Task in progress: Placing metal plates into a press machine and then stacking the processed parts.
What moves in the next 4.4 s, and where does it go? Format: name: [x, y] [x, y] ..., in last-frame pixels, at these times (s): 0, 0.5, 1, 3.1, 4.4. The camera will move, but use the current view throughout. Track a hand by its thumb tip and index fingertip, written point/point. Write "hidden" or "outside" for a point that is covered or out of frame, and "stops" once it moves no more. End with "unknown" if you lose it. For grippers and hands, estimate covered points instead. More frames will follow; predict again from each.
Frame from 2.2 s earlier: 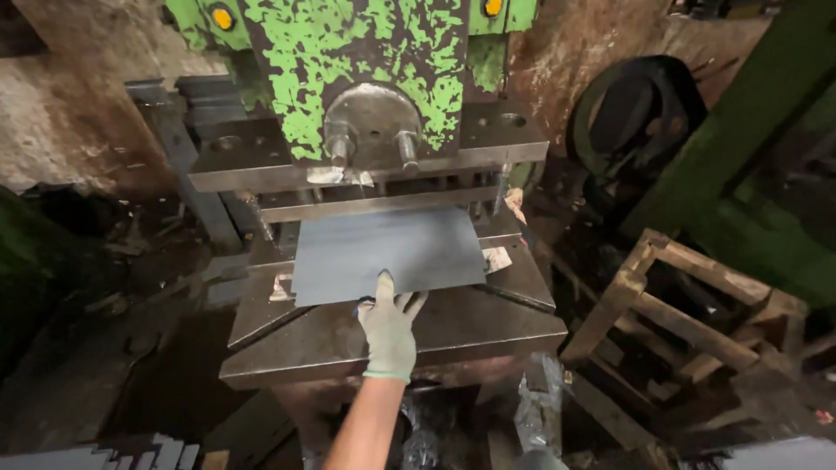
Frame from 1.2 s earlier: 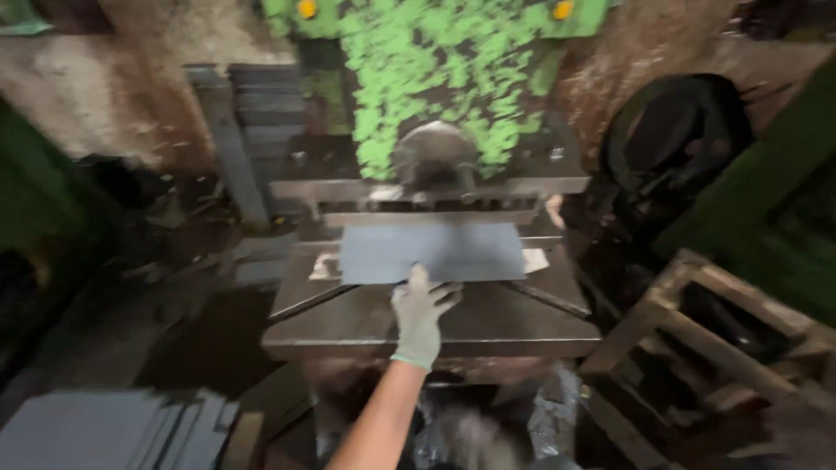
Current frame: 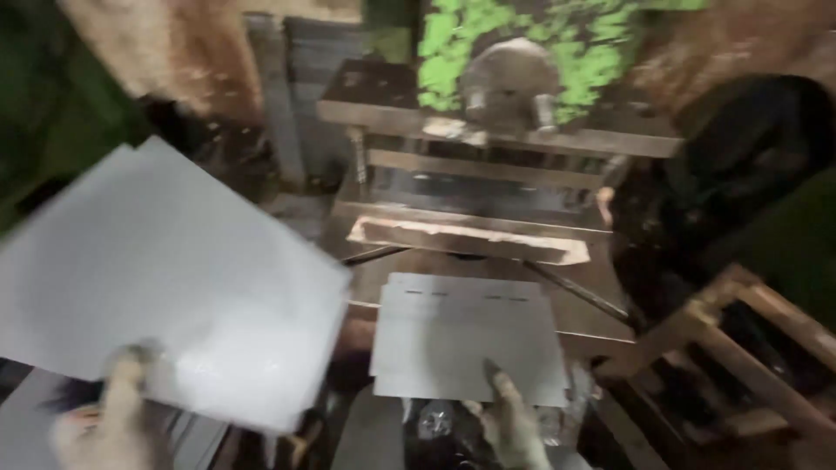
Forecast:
gray metal plate: [468, 339] [479, 342] [483, 375] [480, 228] [480, 228]
gray metal plate: [170, 287] [516, 212] [524, 210] [527, 365] [500, 207]
left hand: [151, 360]/[161, 355] [465, 239]/[462, 247] [469, 235]/[470, 247] [448, 318]/[444, 316] [457, 237]/[451, 245]
right hand: [503, 378]/[490, 364] [497, 376]/[490, 363] [506, 408]/[491, 393] [562, 417]/[536, 396] [490, 372]/[470, 364]

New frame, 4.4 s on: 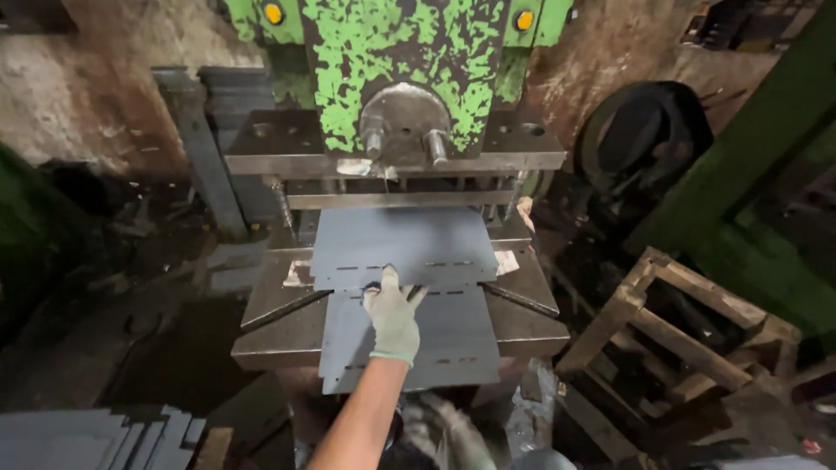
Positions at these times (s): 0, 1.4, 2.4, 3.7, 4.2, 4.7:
gray metal plate: [402, 247] [400, 360] [428, 326] stops
gray metal plate: [55, 441] [177, 368] [407, 257] hidden hidden [429, 425]
gray metal plate: hidden outside outside [246, 336] [399, 256] [400, 264]
left hand: [390, 273]/[388, 281] [156, 430]/[168, 438] [395, 277]/[397, 287] [217, 368]/[229, 388] [386, 274]/[387, 282] [380, 277]/[382, 287]

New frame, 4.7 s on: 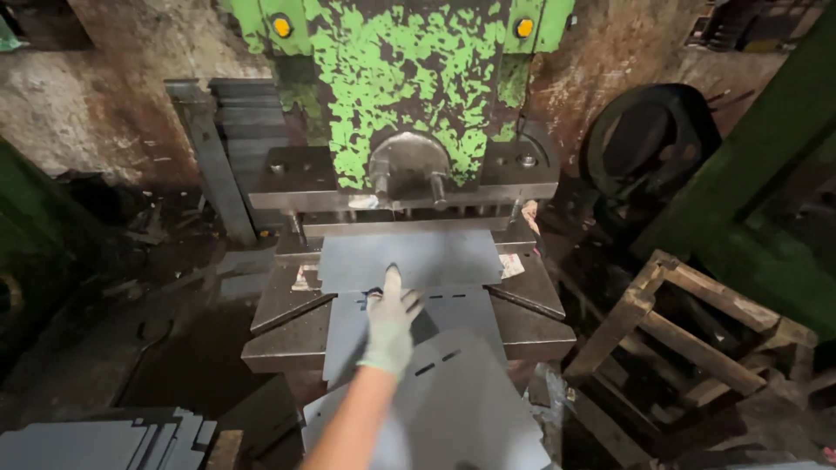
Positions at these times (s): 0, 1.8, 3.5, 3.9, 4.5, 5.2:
gray metal plate: [438, 418] [408, 269] [408, 269] [408, 269] hidden hidden
gray metal plate: [409, 258] [435, 408] [414, 264] [435, 268] [433, 350] [442, 351]
gray metal plate: [65, 448] [65, 448] [65, 448] [65, 448] outside [424, 277]
left hand: [389, 271]/[390, 282] [407, 324]/[398, 322] [399, 283]/[399, 291] [345, 358]/[351, 367] outside [395, 297]/[400, 302]

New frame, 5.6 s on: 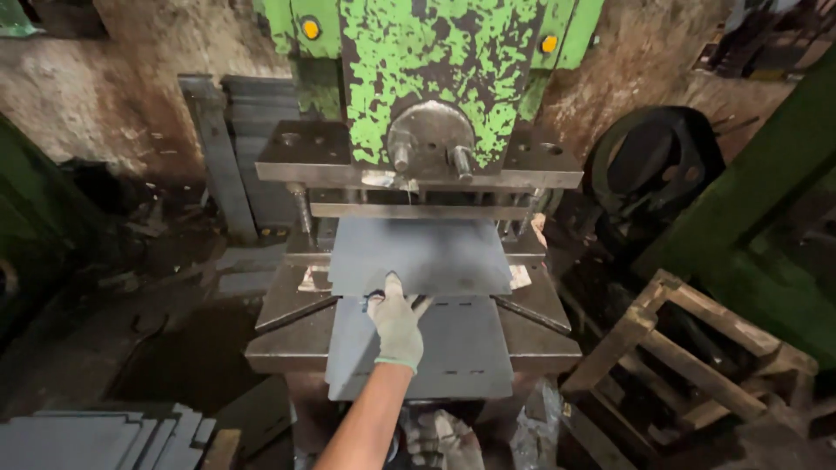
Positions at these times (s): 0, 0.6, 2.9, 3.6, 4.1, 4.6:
gray metal plate: [419, 256] [430, 261] [405, 380] [405, 274] [430, 254] [432, 263]
gray metal plate: [63, 444] [63, 444] [63, 444] [448, 395] [440, 415] [431, 437]
left hand: [391, 274]/[392, 280] [201, 412]/[187, 416] [362, 363]/[367, 376] [373, 297]/[371, 312] [414, 275]/[408, 285] [426, 291]/[431, 300]
right hand: [444, 411]/[429, 409] [469, 272]/[445, 278] [489, 393]/[500, 371] [515, 399]/[519, 389] unknown

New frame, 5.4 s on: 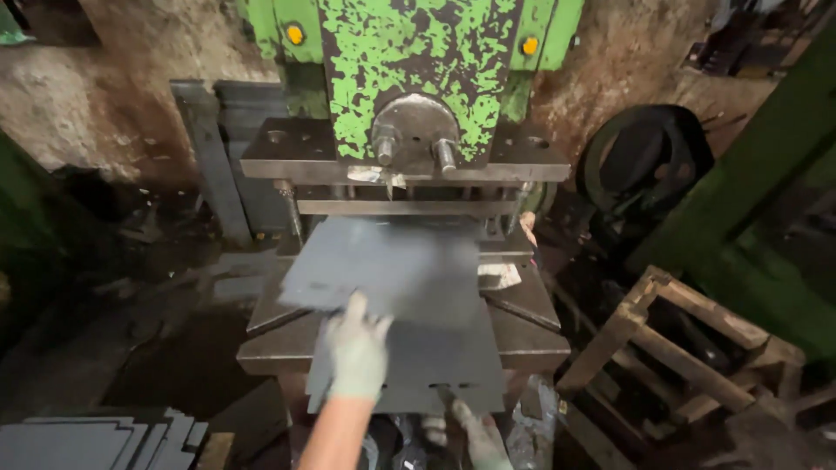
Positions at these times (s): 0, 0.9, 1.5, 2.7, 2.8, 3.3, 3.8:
gray metal plate: [385, 270] [410, 267] [427, 271] [436, 359] stops
gray metal plate: [59, 448] [59, 448] [59, 448] [429, 271] [429, 271] [425, 283] [426, 262]
left hand: [357, 299]/[358, 306] [400, 283]/[395, 292] [160, 433]/[107, 450] [402, 291]/[405, 295] [404, 289]/[407, 294] [405, 300]/[405, 301] outside
right hand: [461, 405]/[457, 386] [416, 406]/[408, 408] [460, 310]/[452, 307] [456, 411]/[442, 404] [456, 409]/[441, 405] [466, 423]/[452, 426] [461, 289]/[449, 286]

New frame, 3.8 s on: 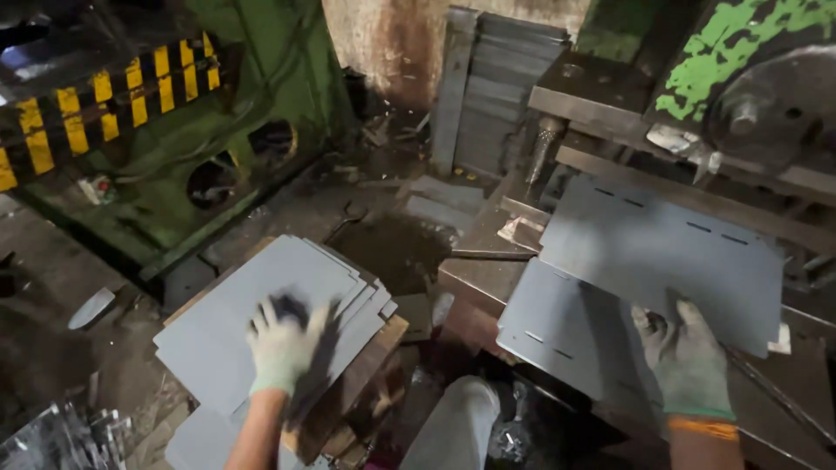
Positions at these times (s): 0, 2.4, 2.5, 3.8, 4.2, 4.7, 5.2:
gray metal plate: [664, 258] [523, 324] [524, 306] [651, 269] [671, 266] [615, 363] [615, 363]
gray metal plate: [255, 320] [743, 286] [730, 277] [651, 421] [621, 314] [698, 254] [690, 266]
left hand: [337, 319]/[310, 307] [458, 305]/[460, 302] [456, 309]/[456, 302] [564, 346]/[546, 342] [487, 299]/[485, 300] [619, 276]/[613, 283] [614, 274]/[605, 285]
right hand: [686, 307]/[670, 297] [724, 330]/[679, 303] [691, 326]/[667, 313] outside/[674, 461] [668, 363]/[648, 348] [616, 430]/[616, 414] [612, 430]/[582, 423]

